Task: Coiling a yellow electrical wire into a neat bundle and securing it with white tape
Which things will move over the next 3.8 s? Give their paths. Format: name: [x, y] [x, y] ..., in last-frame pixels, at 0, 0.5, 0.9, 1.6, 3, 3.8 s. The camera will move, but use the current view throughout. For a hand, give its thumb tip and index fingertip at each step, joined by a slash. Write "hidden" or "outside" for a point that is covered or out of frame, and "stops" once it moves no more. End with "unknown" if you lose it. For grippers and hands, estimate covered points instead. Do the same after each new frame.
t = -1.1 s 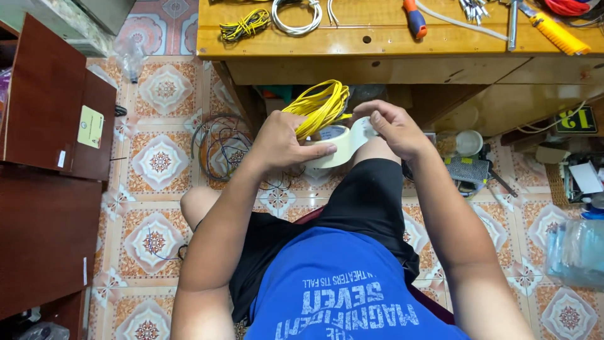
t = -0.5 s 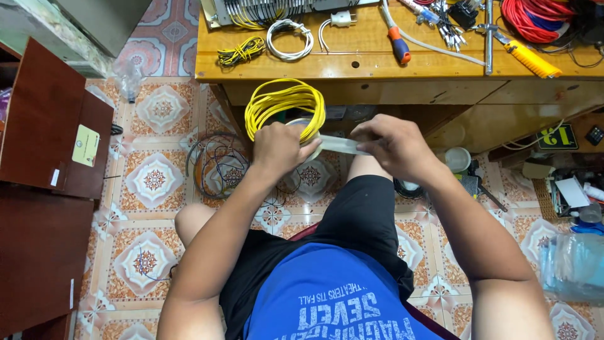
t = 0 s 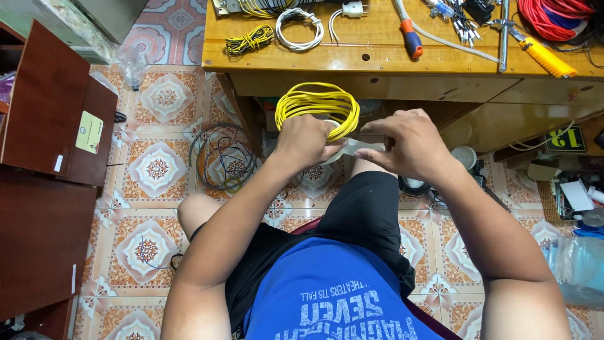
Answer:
large yellow wire coil: [317, 111] [326, 99] [328, 100] [321, 114] [294, 116] [277, 154]
roll of white masking tape: [328, 142] [326, 117] [327, 115] [330, 124] [316, 146] [305, 172]
strip of white tape: [362, 146] [377, 154] hidden hidden [350, 107] [404, 107]
left hand: [346, 144]/[330, 137] [340, 136]/[332, 138] [343, 134]/[337, 134] [336, 140]/[326, 131] [302, 137]/[298, 147] [298, 172]/[289, 178]
right hand: [361, 152]/[362, 131] [375, 140]/[371, 133] [365, 162]/[366, 128] [351, 141]/[350, 136] [333, 160]/[366, 75] [387, 125]/[404, 85]

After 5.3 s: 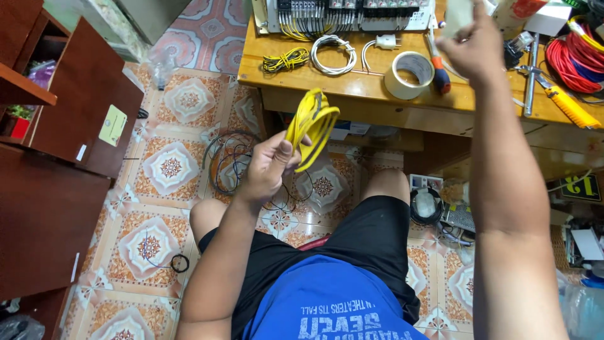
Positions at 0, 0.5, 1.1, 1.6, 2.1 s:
large yellow wire coil: [311, 127] [329, 95] [369, 107] [367, 111] [366, 136]
strip of white tape: [457, 17] [484, 107] [367, 146] [364, 150] [367, 164]
left hand: [286, 144]/[311, 150] [309, 115]/[327, 115] [350, 111]/[361, 111] [365, 123]/[364, 122] [366, 139]/[363, 141]
right hand: [439, 42]/outside [498, 80]/[497, 79] [372, 124]/[399, 96] [369, 124]/[396, 101] [382, 152]/[375, 117]

